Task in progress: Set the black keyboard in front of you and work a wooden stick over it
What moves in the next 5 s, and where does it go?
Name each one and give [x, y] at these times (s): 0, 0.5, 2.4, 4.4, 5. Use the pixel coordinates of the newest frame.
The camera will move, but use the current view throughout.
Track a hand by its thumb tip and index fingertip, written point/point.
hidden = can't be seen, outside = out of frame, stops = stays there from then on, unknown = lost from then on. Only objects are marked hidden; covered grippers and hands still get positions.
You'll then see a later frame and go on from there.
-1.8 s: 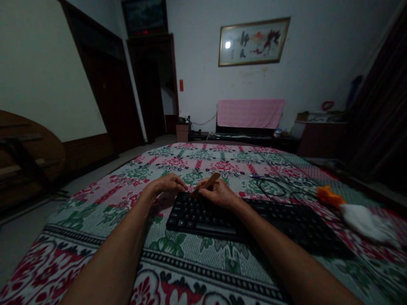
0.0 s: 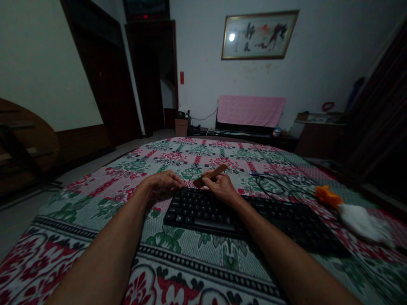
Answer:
wooden stick-handled brush: [211, 175] [212, 175] [221, 178] stops
right hand: [205, 179]/[202, 178] [207, 179]/[204, 179] [217, 183]/[213, 184] [218, 180]/[214, 180] [215, 182]/[212, 181]

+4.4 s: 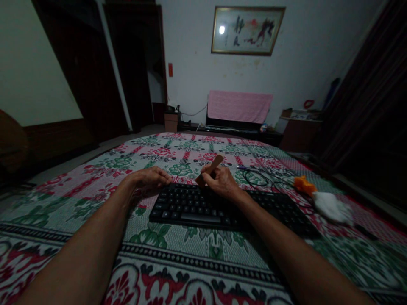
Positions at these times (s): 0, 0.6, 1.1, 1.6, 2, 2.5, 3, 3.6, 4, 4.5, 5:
wooden stick-handled brush: [209, 170] [208, 171] [209, 171] [210, 173] [201, 179] [198, 176] [198, 172] [187, 179] [188, 177] [202, 174] [188, 177]
right hand: [205, 174]/[202, 174] [203, 176]/[199, 175] [203, 176]/[198, 175] [204, 179]/[199, 180] [200, 182]/[192, 185] [193, 179]/[191, 180] [197, 173]/[193, 173] [184, 182]/[178, 185] [189, 177]/[184, 181] [202, 175]/[200, 181] [188, 179]/[182, 177]

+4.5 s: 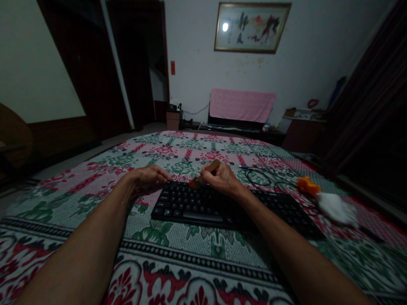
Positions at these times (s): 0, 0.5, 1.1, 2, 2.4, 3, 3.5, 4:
wooden stick-handled brush: [205, 173] [190, 175] [193, 176] [200, 176] [207, 174] [211, 171] [218, 168] [200, 173]
right hand: [205, 173]/[202, 180] [191, 177]/[184, 175] [194, 177]/[187, 177] [195, 180]/[192, 180] [204, 177]/[202, 177] [208, 174]/[206, 177] [215, 169]/[215, 174] [195, 175]/[192, 174]

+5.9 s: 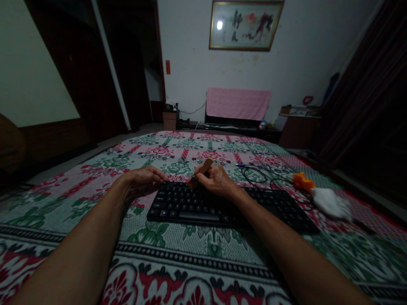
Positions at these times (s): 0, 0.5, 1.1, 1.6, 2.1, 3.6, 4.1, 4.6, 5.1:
wooden stick-handled brush: [201, 173] [204, 170] [212, 169] [211, 179] [212, 174] [217, 170] [215, 172] [208, 172] [212, 171]
left hand: [161, 185]/[168, 184] [161, 185]/[167, 184] [171, 178]/[174, 178] [173, 185]/[179, 184] [174, 185]/[180, 185] [174, 186]/[180, 184] [174, 186]/[180, 184] [174, 187]/[181, 185] [172, 184]/[179, 180]
right hand: [199, 175]/[195, 177] [202, 173]/[198, 175] [209, 170]/[206, 172] [207, 183]/[203, 181] [211, 180]/[207, 180] [212, 172]/[209, 172] [212, 176]/[208, 175] [202, 175]/[200, 172] [204, 176]/[202, 175]

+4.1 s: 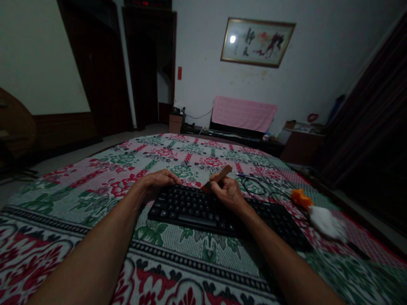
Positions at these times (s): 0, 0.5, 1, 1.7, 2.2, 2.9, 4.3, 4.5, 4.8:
wooden stick-handled brush: [216, 179] [210, 178] [213, 178] [197, 175] [202, 172] [191, 177] [194, 175] [183, 177] [183, 178]
left hand: [175, 188]/[181, 187] [175, 189]/[182, 188] [173, 186]/[181, 183] [168, 186]/[179, 182] [169, 186]/[179, 181] [170, 186]/[179, 176] [170, 181]/[173, 173] [168, 179]/[172, 172] [167, 177]/[170, 171]
right hand: [213, 182]/[209, 181] [204, 181]/[202, 178] [206, 182]/[204, 181] [191, 178]/[190, 178] [196, 175]/[194, 178] [187, 179]/[184, 181] [190, 176]/[186, 173] [181, 180]/[176, 176] [179, 180]/[174, 178]

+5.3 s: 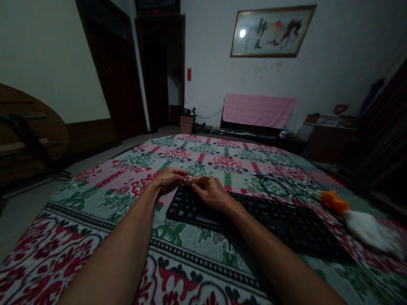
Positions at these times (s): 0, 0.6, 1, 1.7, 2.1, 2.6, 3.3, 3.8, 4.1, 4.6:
wooden stick-handled brush: [195, 180] [208, 174] [210, 176] [207, 173] [203, 168] [206, 170] [213, 170] [211, 171] [209, 172] [214, 170]
left hand: [185, 181]/[188, 174] [199, 180]/[203, 179] [203, 185]/[204, 185] [204, 185]/[204, 186] [202, 182]/[201, 183] [207, 181]/[207, 182] [214, 181]/[215, 180] [211, 182]/[211, 183] [210, 182]/[210, 182] [217, 180]/[218, 181]
right hand: [193, 184]/[187, 186] [205, 176]/[202, 176] [206, 179]/[201, 180] [216, 182]/[210, 180] [237, 186]/[231, 186] [230, 190]/[224, 189] [233, 188]/[230, 195] [253, 211]/[250, 190] [255, 241]/[244, 193] unknown

